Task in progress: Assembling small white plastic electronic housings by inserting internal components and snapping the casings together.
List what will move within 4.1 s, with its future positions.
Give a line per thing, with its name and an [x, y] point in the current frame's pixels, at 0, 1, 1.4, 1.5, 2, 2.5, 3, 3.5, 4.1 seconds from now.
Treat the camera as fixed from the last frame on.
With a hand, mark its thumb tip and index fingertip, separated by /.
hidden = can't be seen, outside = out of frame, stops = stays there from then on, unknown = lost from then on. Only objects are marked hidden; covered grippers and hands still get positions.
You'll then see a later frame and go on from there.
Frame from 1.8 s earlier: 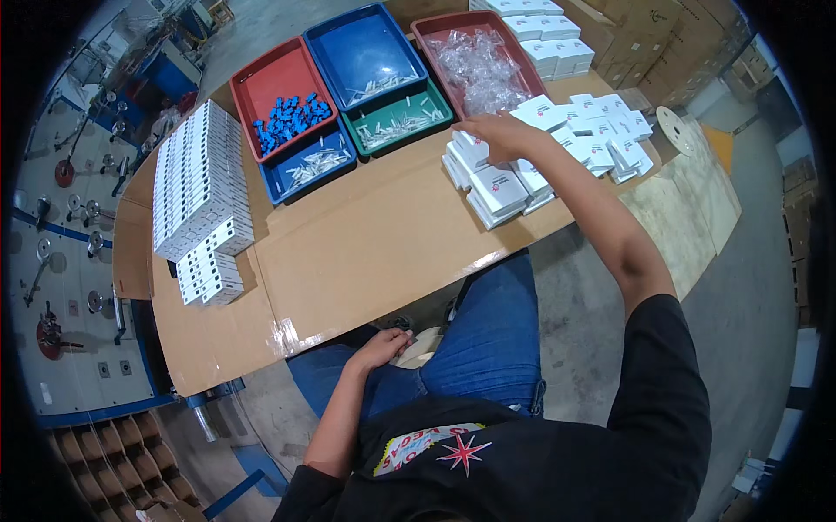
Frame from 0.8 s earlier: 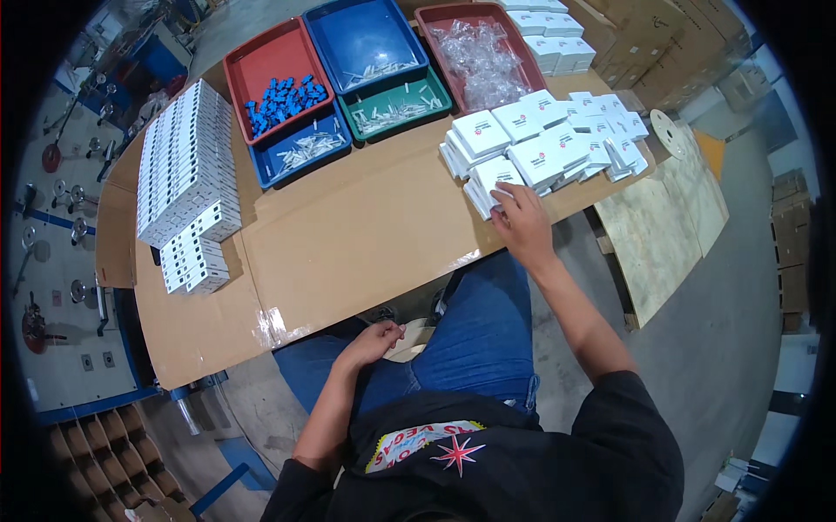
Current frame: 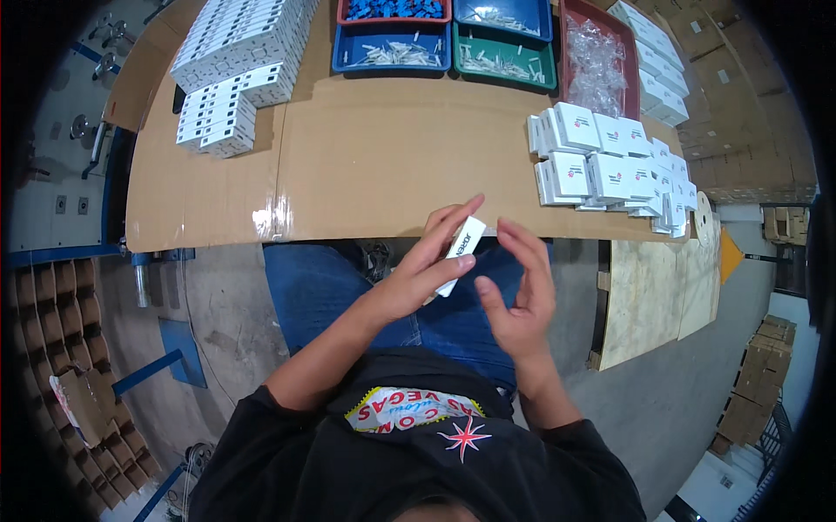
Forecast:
white plastic housing with logo: [460, 253] [465, 327] [462, 319] [461, 299] [462, 298] [463, 289] [461, 293] [448, 316] [460, 325]
left hand: [465, 250]/[473, 199] [459, 349]/[485, 287] [454, 331]/[477, 259] [452, 334]/[474, 246] [449, 339]/[471, 246] [454, 306]/[458, 250] [446, 289]/[458, 255] [472, 342]/[458, 250] [481, 347]/[468, 260]
right hand: [465, 286]/[490, 242] [487, 307]/[465, 297] [485, 313]/[461, 291] [479, 326]/[466, 291] [447, 357]/[459, 315] [475, 364]/[461, 309] [446, 358]/[451, 311] [537, 281]/[500, 255] [489, 325]/[476, 279]

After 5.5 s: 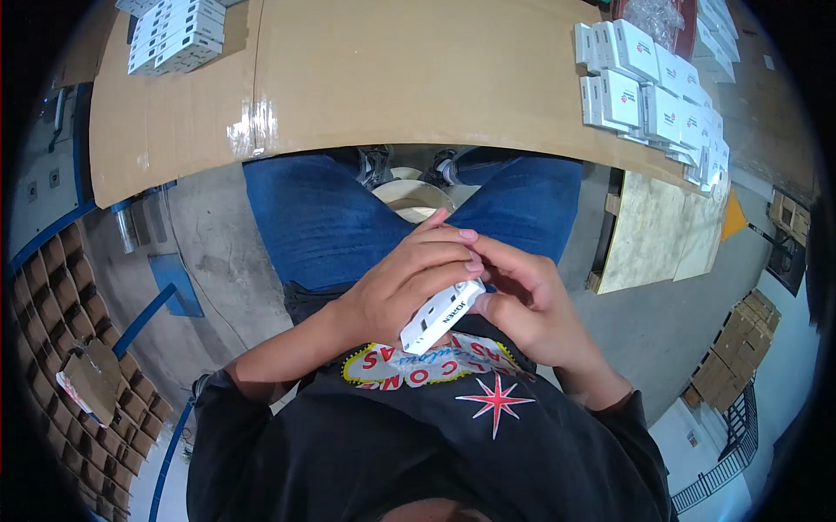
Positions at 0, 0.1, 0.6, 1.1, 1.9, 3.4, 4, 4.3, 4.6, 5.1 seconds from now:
white plastic housing with logo: [441, 315] [443, 317] [421, 286] [450, 207] [420, 214] [426, 220] [405, 240] [411, 246] [421, 248] [370, 228]
left hand: [466, 330]/[479, 267] [466, 332]/[479, 270] [449, 295]/[443, 220] [433, 266]/[421, 181] [444, 237]/[434, 181] [439, 239]/[451, 153] [431, 249]/[425, 167] [430, 257]/[445, 179] [435, 258]/[457, 185] [404, 259]/[361, 144]
right hand: [477, 304]/[454, 236] [477, 304]/[449, 241] [458, 272]/[437, 199] [456, 227]/[456, 152] [463, 199]/[440, 153] [417, 253]/[420, 152] [432, 201]/[410, 171] [442, 204]/[416, 180] [448, 203]/[413, 174] [433, 197]/[409, 157]

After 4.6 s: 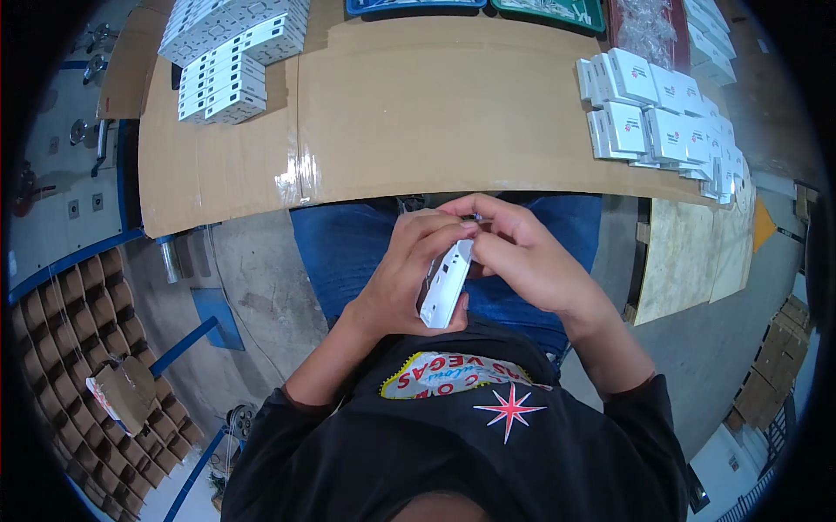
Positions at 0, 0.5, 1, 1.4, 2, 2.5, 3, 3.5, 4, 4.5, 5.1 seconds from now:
white plastic housing with logo: [445, 283] [401, 266] [453, 259] [441, 228] [431, 229] [446, 228] [451, 236] [430, 255] [442, 259] [417, 232] [442, 209]
left hand: [460, 293]/[471, 228] [430, 292]/[391, 198] [352, 289]/[441, 190] [457, 279]/[456, 187] [462, 263]/[447, 190] [465, 253]/[452, 166] [465, 252]/[457, 176] [451, 256]/[435, 188] [463, 272]/[453, 198] [441, 250]/[418, 171] [395, 172]/[443, 158]
right hand: [466, 243]/[436, 221] [452, 239]/[433, 206] [479, 270]/[459, 226] [461, 246]/[454, 168] [435, 273]/[438, 200] [443, 272]/[449, 183] [447, 267]/[438, 191] [456, 220]/[438, 195] [463, 217]/[443, 212] [459, 221]/[446, 188] [465, 256]/[442, 194]

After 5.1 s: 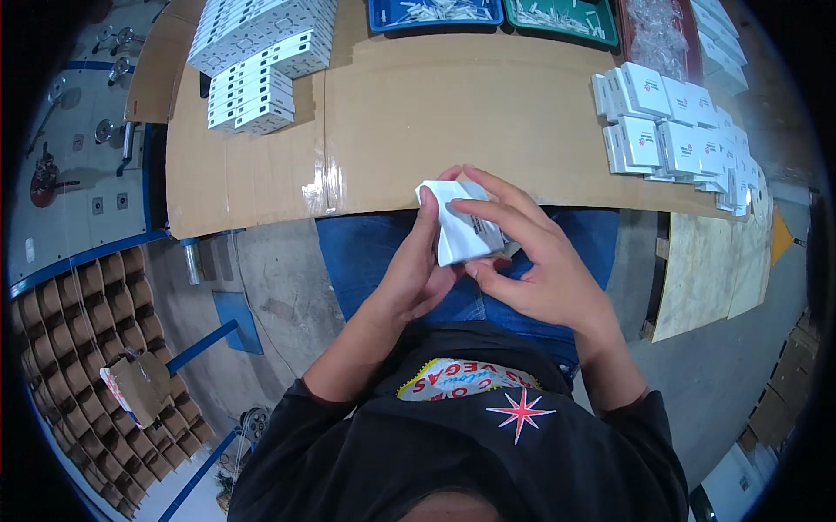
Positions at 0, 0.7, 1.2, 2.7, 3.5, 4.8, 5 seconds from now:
left hand: [418, 186]/[464, 174] [491, 263]/[471, 171] [474, 244]/[477, 181] [463, 248]/[474, 179] [473, 257]/[498, 211] [459, 238]/[452, 166] [508, 287]/[466, 161]
right hand: [482, 268]/[461, 208] [477, 242]/[483, 183] [484, 240]/[490, 193] [469, 253]/[468, 192] [474, 264]/[462, 204] [472, 258]/[468, 176] [468, 237]/[482, 172]

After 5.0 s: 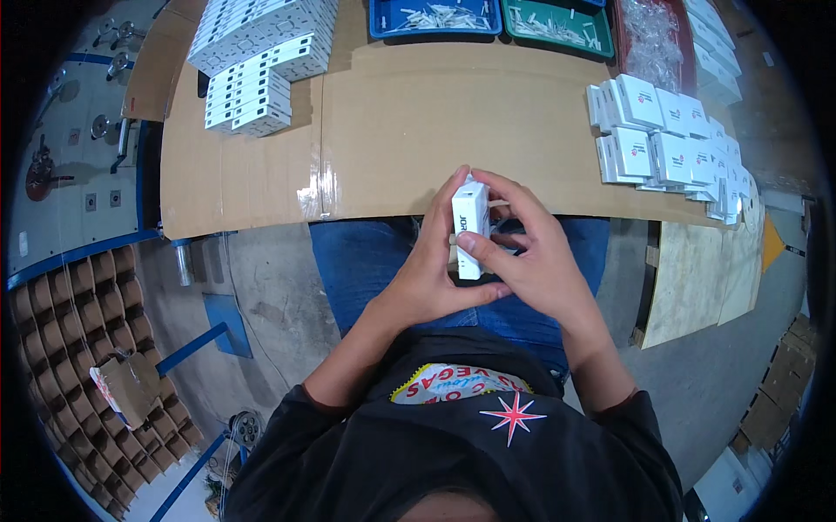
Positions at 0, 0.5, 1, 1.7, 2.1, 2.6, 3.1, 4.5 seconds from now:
white plastic housing with logo: [472, 228] [453, 259] [458, 266] [445, 241] [444, 223] [458, 235] [448, 253] [430, 237]
left hand: [501, 293]/[462, 168] [477, 271]/[463, 203] [487, 285]/[477, 218] [486, 274]/[459, 198] [486, 262]/[448, 177] [479, 256]/[458, 183] [486, 281]/[461, 200] [470, 273]/[442, 188]
right hand: [463, 243]/[478, 180] [476, 230]/[463, 217] [479, 234]/[462, 224] [474, 228]/[466, 205] [459, 257]/[462, 194] [459, 266]/[444, 215] [474, 211]/[461, 197] outside

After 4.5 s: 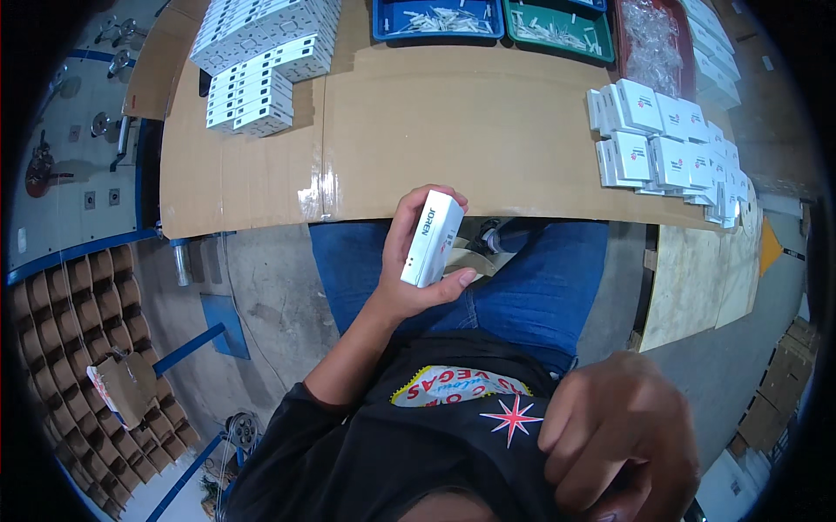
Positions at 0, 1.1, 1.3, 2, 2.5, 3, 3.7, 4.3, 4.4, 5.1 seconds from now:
white plastic housing with logo: [432, 239] [461, 271] [464, 277] [430, 229] [464, 222] [454, 245] [462, 263] [442, 232] [439, 225] [432, 213]
left hand: [472, 275]/[445, 190] [492, 298]/[480, 222] [495, 302]/[485, 230] [392, 244]/[429, 173] [395, 196]/[468, 186] [477, 269]/[455, 192] [499, 318]/[482, 217] [442, 310]/[448, 181] [403, 283]/[442, 176] [372, 174]/[440, 168]
right hand: outside [484, 245]/[456, 212] [489, 251]/[457, 226] [486, 236]/[478, 184] [470, 260]/[462, 178] [463, 232]/[456, 200] [483, 228]/[461, 219] [464, 236]/[461, 197] [455, 249]/[460, 196] [464, 226]/[474, 185]

